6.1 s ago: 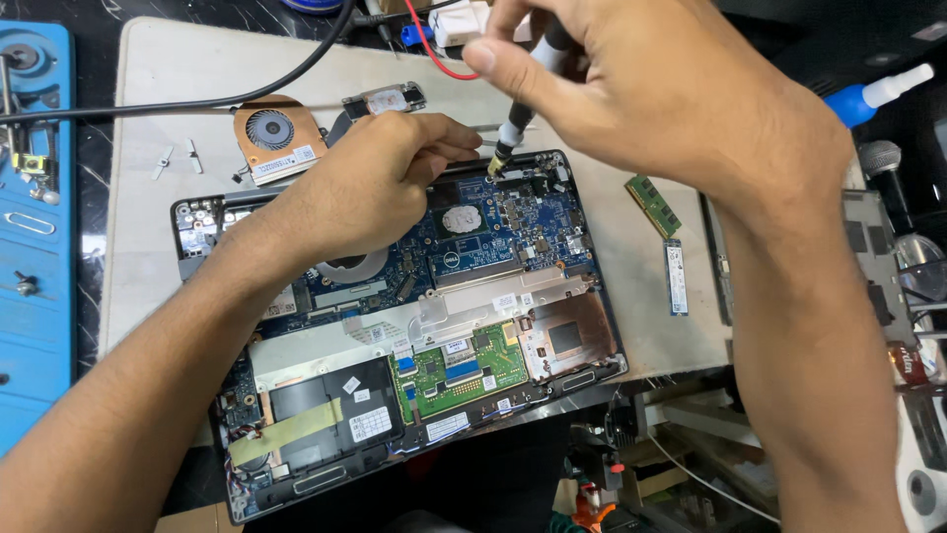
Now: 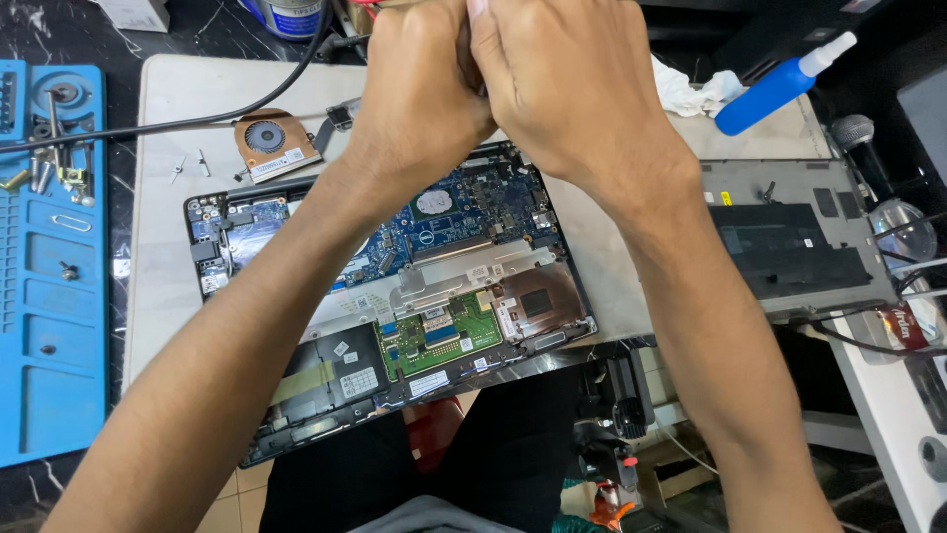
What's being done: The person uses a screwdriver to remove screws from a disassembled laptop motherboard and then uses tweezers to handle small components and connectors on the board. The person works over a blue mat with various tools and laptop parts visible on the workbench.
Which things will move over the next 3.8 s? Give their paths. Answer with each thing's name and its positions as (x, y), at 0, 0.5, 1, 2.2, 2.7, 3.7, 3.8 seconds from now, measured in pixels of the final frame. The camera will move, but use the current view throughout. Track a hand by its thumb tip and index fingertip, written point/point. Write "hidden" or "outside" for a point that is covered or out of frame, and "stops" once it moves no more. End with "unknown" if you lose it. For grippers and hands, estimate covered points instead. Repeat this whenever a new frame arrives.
black and silver precision screwdriver: hidden hidden (562, 59) (566, 108) (558, 109) (607, 87) (603, 83)
left hand: (505, 73)/(467, 64) (490, 90)/(472, 67) (449, 66)/(483, 80) (445, 86)/(444, 93) (441, 94)/(463, 92) (469, 173)/(479, 124) (463, 153)/(480, 143)

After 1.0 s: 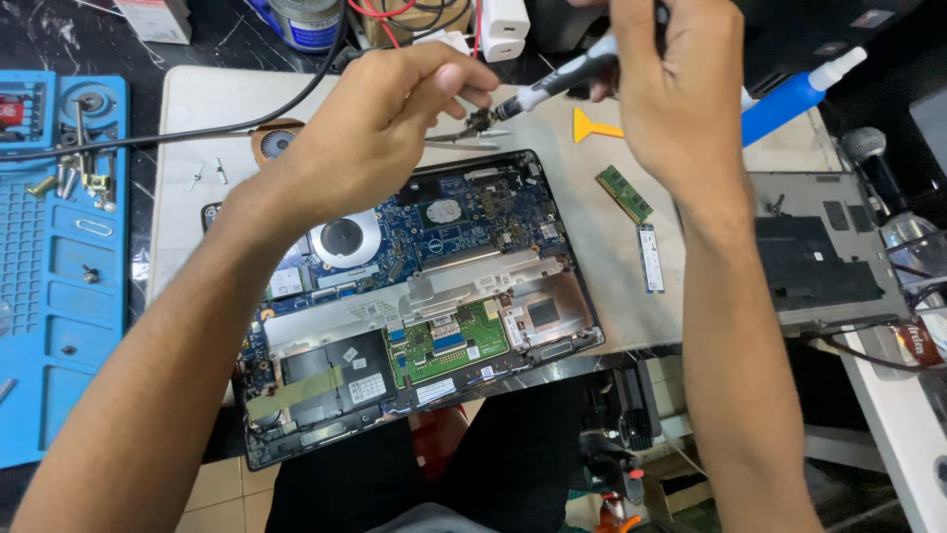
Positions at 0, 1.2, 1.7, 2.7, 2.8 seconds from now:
black and silver precision screwdriver: (570, 74) (573, 121) (566, 122) (613, 100) (610, 96)
left hand: (459, 80)/(492, 94) (455, 100)/(454, 107) (451, 107)/(472, 105) (477, 182)/(488, 135) (471, 163)/(488, 153)
right hand: outside/(596, 11) (647, 70)/(599, 107) (641, 71)/(591, 108) (610, 79)/(689, 11) (595, 82)/(671, 15)

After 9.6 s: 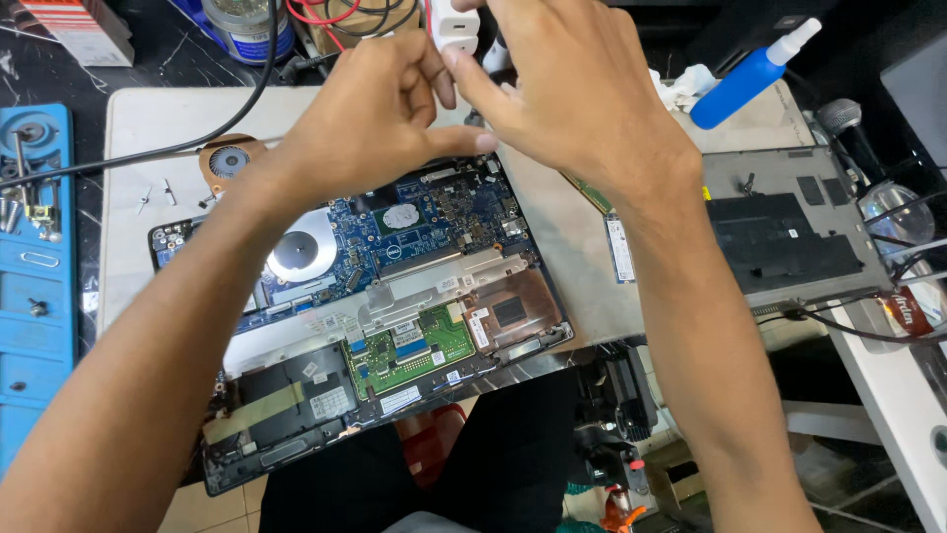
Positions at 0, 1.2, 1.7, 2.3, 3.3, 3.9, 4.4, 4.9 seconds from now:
black and silver precision screwdriver: (496, 59) (555, 117) (555, 112) (559, 120) (541, 119) (525, 130) (591, 210) (596, 251)
small silver metal bracket: (440, 175) (420, 160) (410, 152) (405, 165) hidden hidden hidden hidden
left hand: (495, 150)/(439, 103) (414, 168)/(417, 166) (403, 159)/(424, 152) (408, 158)/(422, 153) (385, 106)/(380, 104) (446, 152)/(428, 119) (488, 175)/(541, 133) (553, 210)/(556, 207)
right hand: (461, 49)/outside (548, 101)/(581, 92) (564, 99)/(601, 93) (572, 106)/(606, 103) (555, 104)/(583, 110) (537, 117)/(559, 124) (582, 200)/(612, 233) (576, 238)/(596, 243)

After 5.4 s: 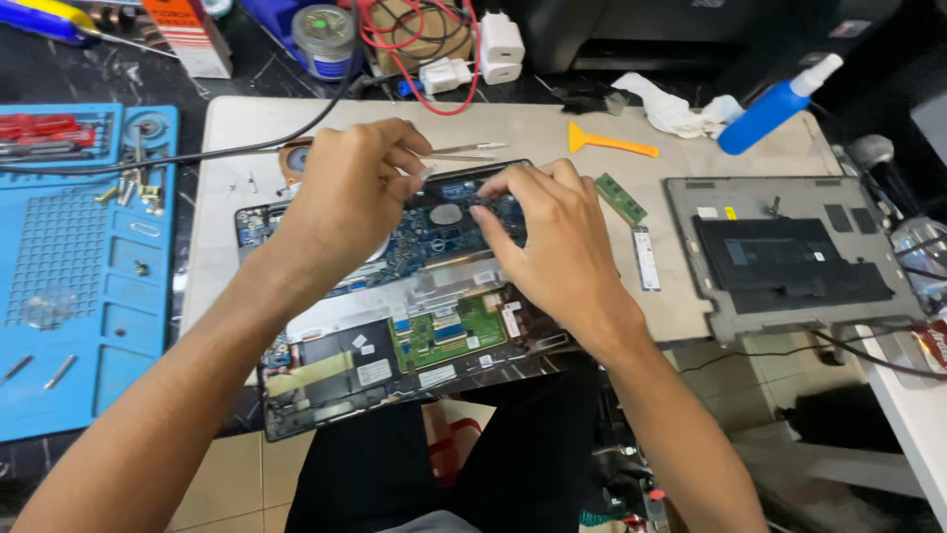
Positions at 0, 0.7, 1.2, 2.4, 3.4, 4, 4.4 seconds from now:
black and silver precision screwdriver: (611, 249) (589, 239) stops
small silver metal bracket: (422, 173) (324, 181) (255, 187) stops
left hand: (395, 182)/(427, 160) (254, 171)/(247, 150) (422, 205)/(415, 180) (444, 177)/(477, 157) stops
right hand: (479, 212)/(486, 201) (304, 175)/(276, 169) (496, 144)/(481, 141) (512, 180)/(516, 181) (499, 184)/(507, 180) (505, 174)/(509, 177) (524, 165)/(518, 181)

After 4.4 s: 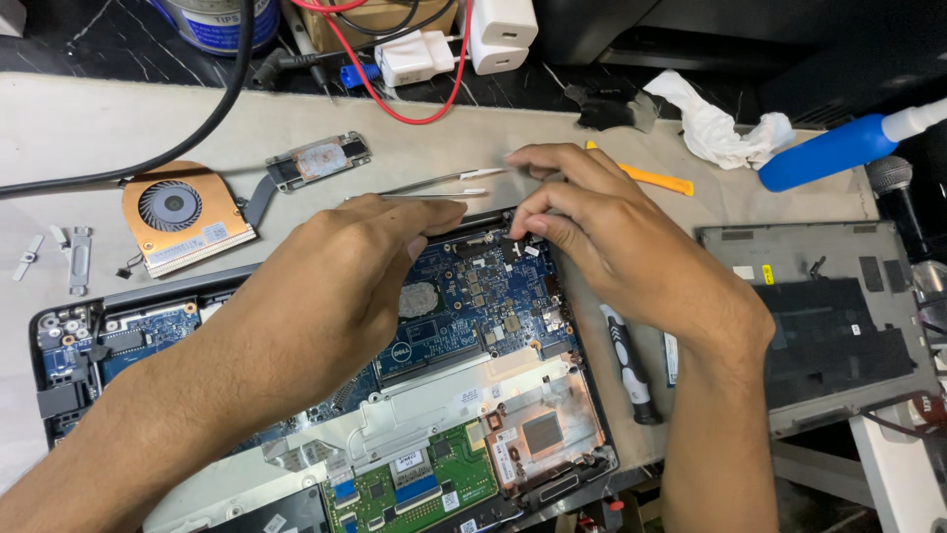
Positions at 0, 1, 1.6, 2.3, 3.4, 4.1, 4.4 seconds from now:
right hand: (531, 227)/(519, 243) (540, 230)/(535, 252) (532, 240)/(538, 237) (514, 254)/(522, 246) (509, 236)/(516, 234) (550, 221)/(528, 236) (530, 211)/(530, 234)

